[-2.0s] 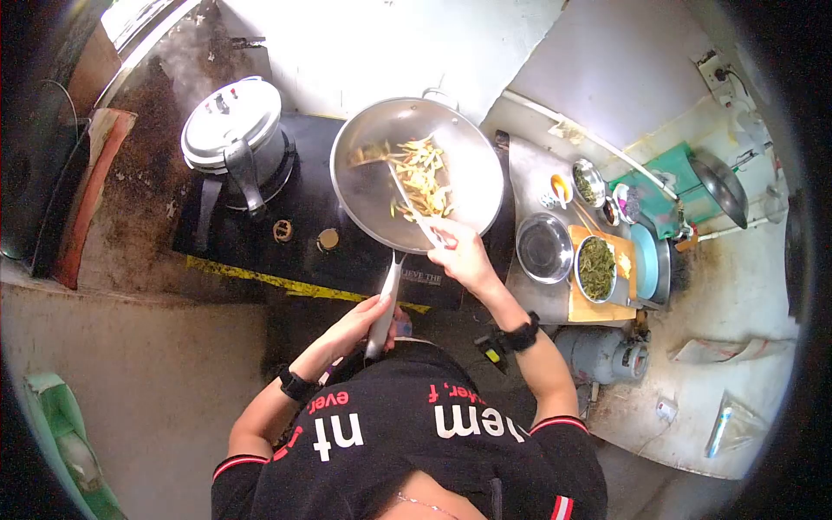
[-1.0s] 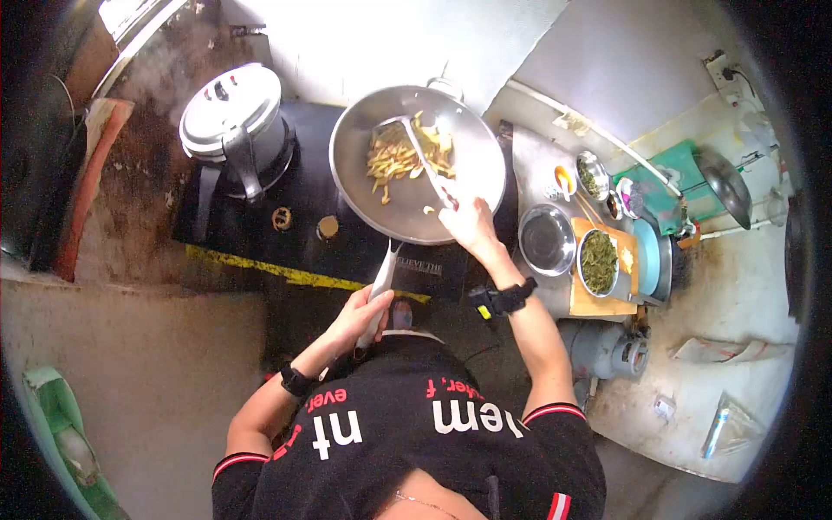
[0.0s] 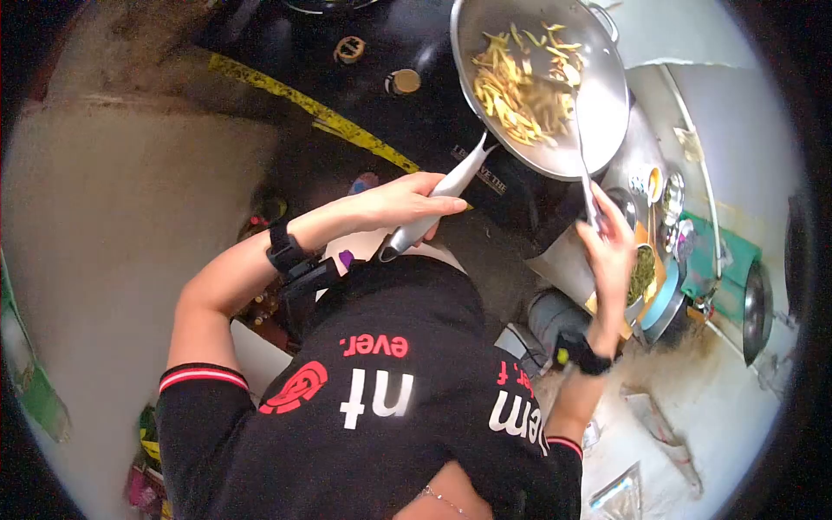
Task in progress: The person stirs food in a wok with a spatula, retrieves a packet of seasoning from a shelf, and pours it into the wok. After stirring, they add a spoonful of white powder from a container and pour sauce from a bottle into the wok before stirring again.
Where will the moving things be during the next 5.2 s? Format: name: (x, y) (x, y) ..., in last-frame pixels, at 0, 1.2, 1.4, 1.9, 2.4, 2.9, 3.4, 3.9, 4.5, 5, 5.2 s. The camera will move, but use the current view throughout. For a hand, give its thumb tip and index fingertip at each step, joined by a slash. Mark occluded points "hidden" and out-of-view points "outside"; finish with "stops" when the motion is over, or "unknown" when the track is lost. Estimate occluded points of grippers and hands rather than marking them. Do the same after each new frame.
metal spatula: (581, 149) (568, 152) (582, 99) (588, 87) (603, 166) (609, 131) (620, 188) (549, 83) (579, 174) (556, 77) (579, 146)
pile of yellow vegetable strips: (523, 86) (552, 62) (549, 56) (548, 80) (552, 94) (539, 76) (563, 84) (560, 81) (566, 74) (557, 64) (575, 81)
right hand: (582, 229)/(593, 192) (572, 247)/(581, 206) (574, 166)/(587, 133) (595, 164)/(596, 145) (596, 242)/(608, 204) (598, 200)/(607, 168) (628, 286)/(633, 239) (544, 152)/(552, 121) (587, 270)/(595, 228) (552, 147)/(563, 113) (597, 247)/(599, 199)

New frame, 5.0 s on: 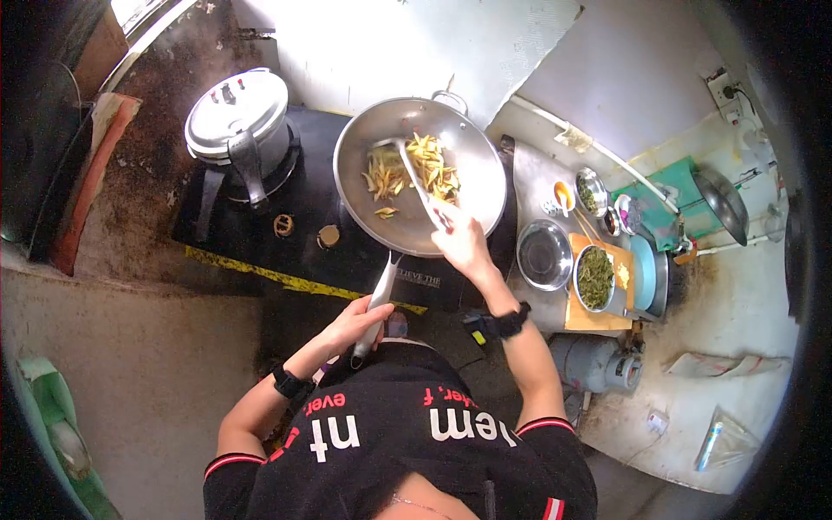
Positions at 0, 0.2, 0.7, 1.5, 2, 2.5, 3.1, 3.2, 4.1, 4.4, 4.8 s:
metal spatula: (417, 182) (443, 227) (445, 159) (479, 194) (472, 246) (419, 202) (433, 215) (437, 187) (472, 228) (484, 221) (474, 225)
pile of yellow vegetable strips: (413, 172) (417, 184) (409, 178) (406, 195) (402, 188) (406, 176) (406, 172) (403, 175) (403, 188) stops
right hand: (439, 234)/(437, 204) (495, 285)/(479, 251) (461, 210)/(458, 187) (507, 248)/(499, 217) (523, 307)/(507, 273) (460, 251)/(449, 220) (469, 265)/(458, 234) (467, 244)/(463, 212) (508, 284)/(500, 252) (509, 274)/(501, 234) (512, 292)/(504, 256)

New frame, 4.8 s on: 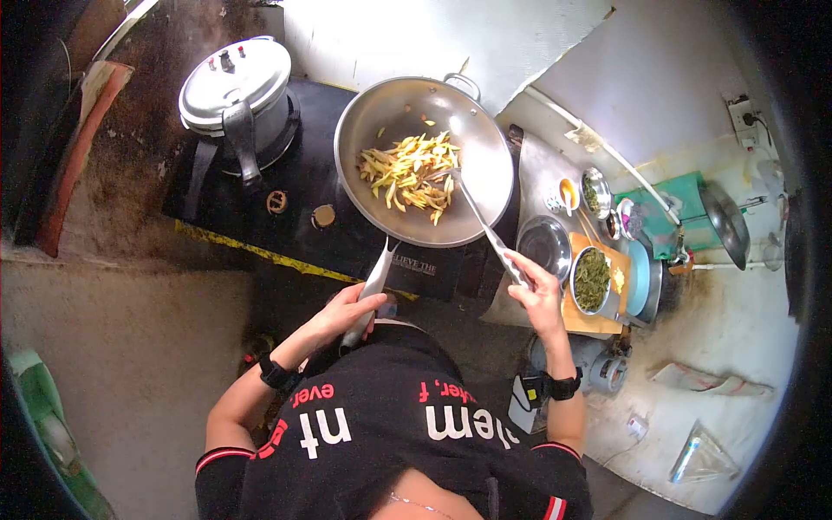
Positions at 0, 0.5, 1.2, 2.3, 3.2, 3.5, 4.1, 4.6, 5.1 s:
metal spatula: (477, 216) (477, 216) (500, 211) (454, 190) (432, 226) stops
left hand: (383, 297)/(384, 303) (379, 293)/(381, 303) (362, 289)/(371, 304) (360, 289)/(368, 305) (342, 296)/(352, 311) (331, 298)/(343, 316) unknown
right hand: (512, 291)/(507, 253) (504, 261)/(507, 242) (529, 277)/(526, 240) (489, 244)/(484, 211) (449, 167)/(449, 164) (447, 166)/(440, 150) (449, 161)/(449, 162) (453, 159)/(456, 157) (450, 277)/(460, 233)

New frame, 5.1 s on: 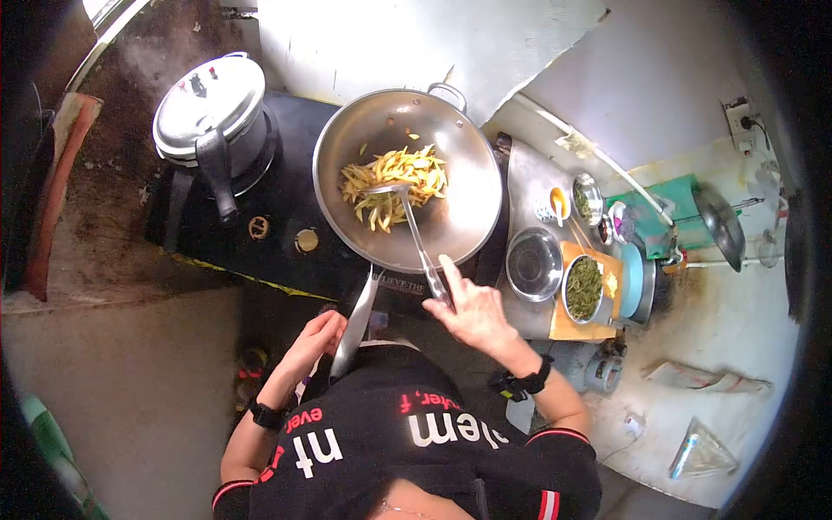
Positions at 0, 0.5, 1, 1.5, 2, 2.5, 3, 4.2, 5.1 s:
metal spatula: (419, 240) (449, 216) (458, 208) (455, 223) (466, 223) (431, 219) (432, 259) (452, 185) (502, 263)
left hand: (338, 315)/(344, 331) (359, 319)/(366, 328) (355, 318)/(364, 328) (354, 317)/(363, 327) (354, 320)/(362, 327) (352, 320)/(360, 329) (353, 320)/(360, 329) (340, 326)/(341, 336) (320, 334)/(319, 336)
right hand: (439, 303)/(448, 258) (472, 277)/(472, 243) (477, 273)/(478, 241) (485, 287)/(482, 251) (494, 284)/(492, 250) (472, 281)/(464, 247) (471, 324)/(466, 287) (472, 222)/(470, 205) (390, 172)/(392, 170)

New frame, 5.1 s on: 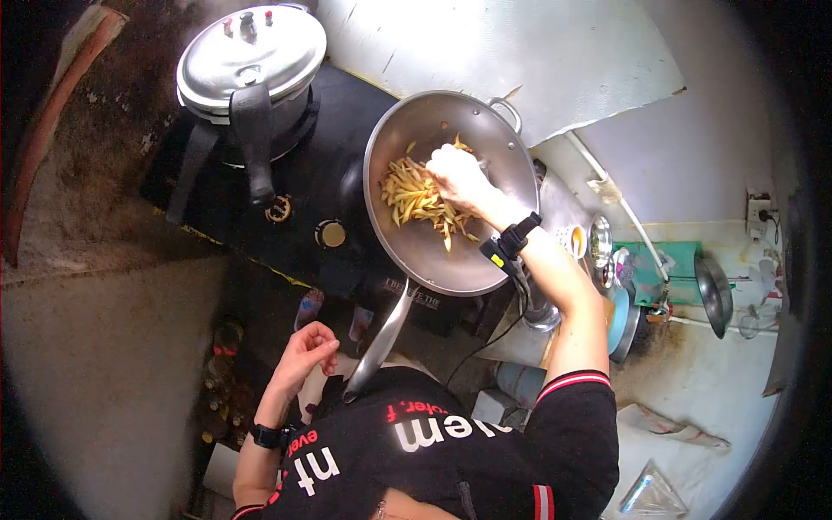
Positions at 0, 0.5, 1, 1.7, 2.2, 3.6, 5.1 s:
metal spatula: (530, 296) (530, 296) (530, 296) (530, 296) (530, 296) (467, 189) (517, 276)
pile of yellow vegetable strips: (419, 192) (419, 192) (419, 192) (419, 192) (419, 192) (432, 185) (440, 215)
left hand: (337, 342)/(333, 342) (340, 340)/(335, 340) (336, 341)/(332, 341) (337, 343)/(334, 343) (349, 337)/(343, 336) (405, 343)/(392, 349) (402, 344)/(390, 350)
right hand: (437, 179)/(439, 177) (432, 182)/(432, 182) (438, 180)/(440, 179) (471, 246)/(472, 236) (609, 501)/(603, 485) (475, 231)/(479, 225) (525, 333)/(539, 305)

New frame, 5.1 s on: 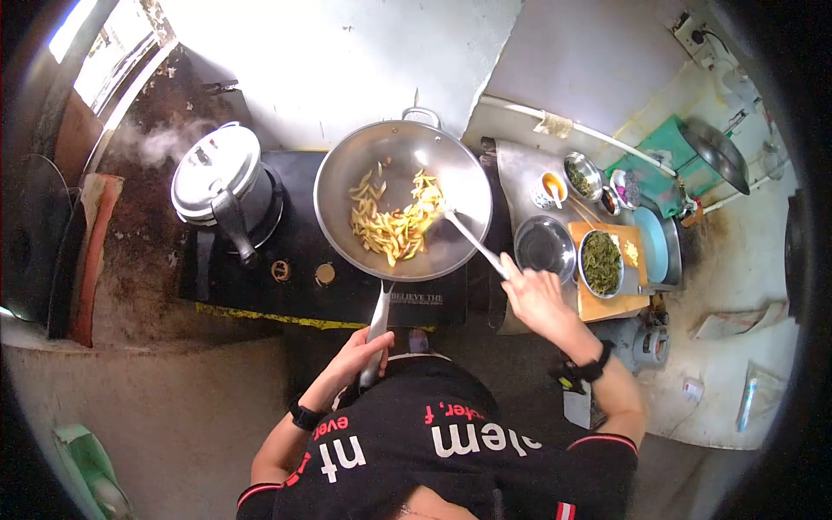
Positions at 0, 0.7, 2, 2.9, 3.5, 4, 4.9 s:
metal spatula: (473, 240) (444, 264) (431, 208) (425, 252) stops
clear plastic container of white powder: (108, 497) (108, 497) (108, 497) (117, 503) (164, 474) (340, 267) (363, 256)
small white plastic spoon: hidden hidden hidden hidden (213, 486) (367, 313) (395, 277)
pile of yellow vegetable strips: (397, 224) (387, 211) (394, 218) (400, 210) (402, 202) stops
left hand: (392, 335)/(390, 345) (358, 347)/(368, 348) (107, 507)/(102, 500) outside/(123, 503) (206, 510)/(222, 495) (328, 330)/(337, 315) (340, 305)/(355, 303)
right hand: (508, 287)/(508, 256) (488, 310)/(485, 279) (460, 241)/(461, 229) (459, 294)/(453, 262) (431, 303)/(432, 302) (364, 336)/(362, 323) (412, 306)/(403, 290)

